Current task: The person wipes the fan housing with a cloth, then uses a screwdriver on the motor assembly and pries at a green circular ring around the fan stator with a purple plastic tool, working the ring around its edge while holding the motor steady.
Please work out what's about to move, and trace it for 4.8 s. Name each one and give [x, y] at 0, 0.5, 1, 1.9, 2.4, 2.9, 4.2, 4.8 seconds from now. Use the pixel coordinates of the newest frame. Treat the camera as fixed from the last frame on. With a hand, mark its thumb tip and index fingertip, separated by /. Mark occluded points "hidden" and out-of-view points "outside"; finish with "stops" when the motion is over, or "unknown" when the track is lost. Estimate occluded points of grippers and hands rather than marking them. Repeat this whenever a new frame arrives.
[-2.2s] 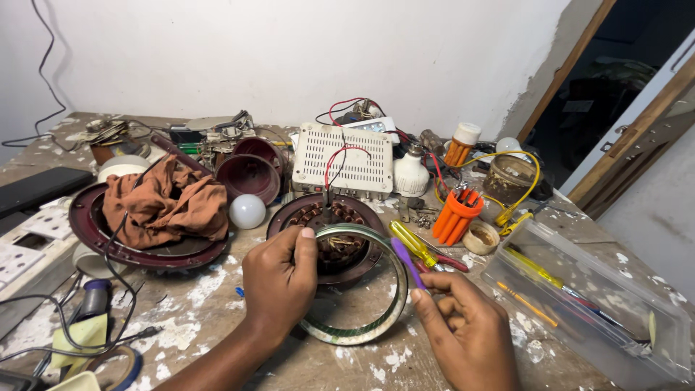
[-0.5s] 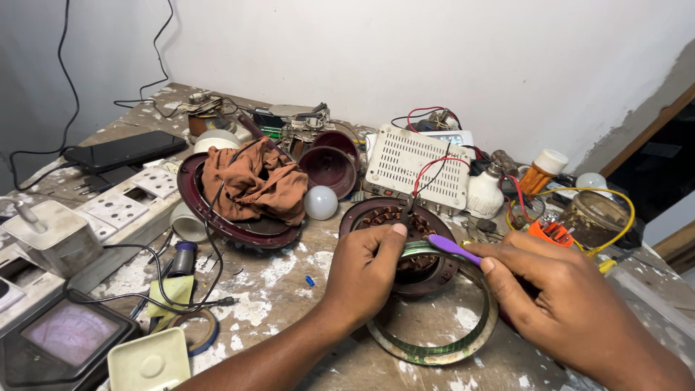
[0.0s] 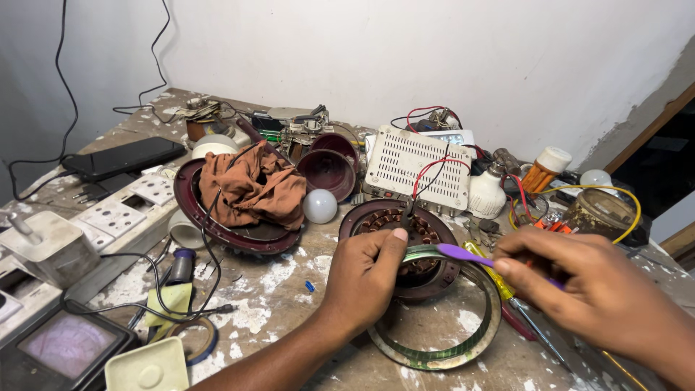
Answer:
purple toothbrush: [495, 265] [488, 267] [537, 301] [499, 281] [522, 317] [517, 330] [509, 345] [499, 339]
left hand: [400, 231]/[393, 267] [400, 234]/[395, 269] [400, 235]/[394, 272] [398, 235]/[397, 270] [394, 233]/[395, 268] [389, 234]/[392, 269] stops
right hand: [501, 269]/[503, 262] [499, 276]/[498, 267] [540, 308]/[539, 296] [506, 292]/[507, 275] [523, 322]/[526, 312] [518, 336]/[520, 330] [513, 356]/[511, 347] [505, 355]/[503, 348]

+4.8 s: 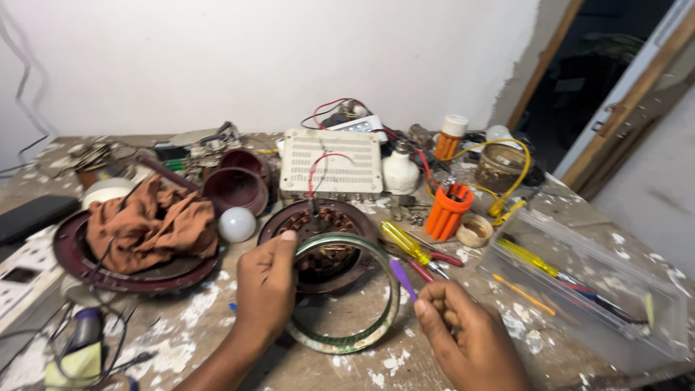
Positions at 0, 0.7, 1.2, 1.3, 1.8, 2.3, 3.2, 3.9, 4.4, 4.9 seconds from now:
green metal rotor ring: [340, 292] [334, 291] [317, 287] [319, 284] [320, 283] [317, 289] [319, 282] stops
purple toothbrush: [415, 298] [409, 278] [362, 241] [358, 225] [326, 229] [327, 221] [363, 223] [398, 224] [396, 243] [382, 244]
left hand: [289, 234]/[304, 266] [283, 233]/[294, 266] [286, 214]/[287, 249] [288, 215]/[289, 247] [289, 213]/[277, 249] [279, 222]/[275, 251] stops
right hand: [421, 310]/[420, 305] [375, 288]/[380, 267] [346, 255]/[346, 232] [357, 238]/[351, 224] [330, 234]/[325, 216] [328, 228]/[331, 220] [368, 232]/[371, 224] [390, 230]/[399, 231] [395, 247]/[405, 248] [384, 249]/[395, 251]

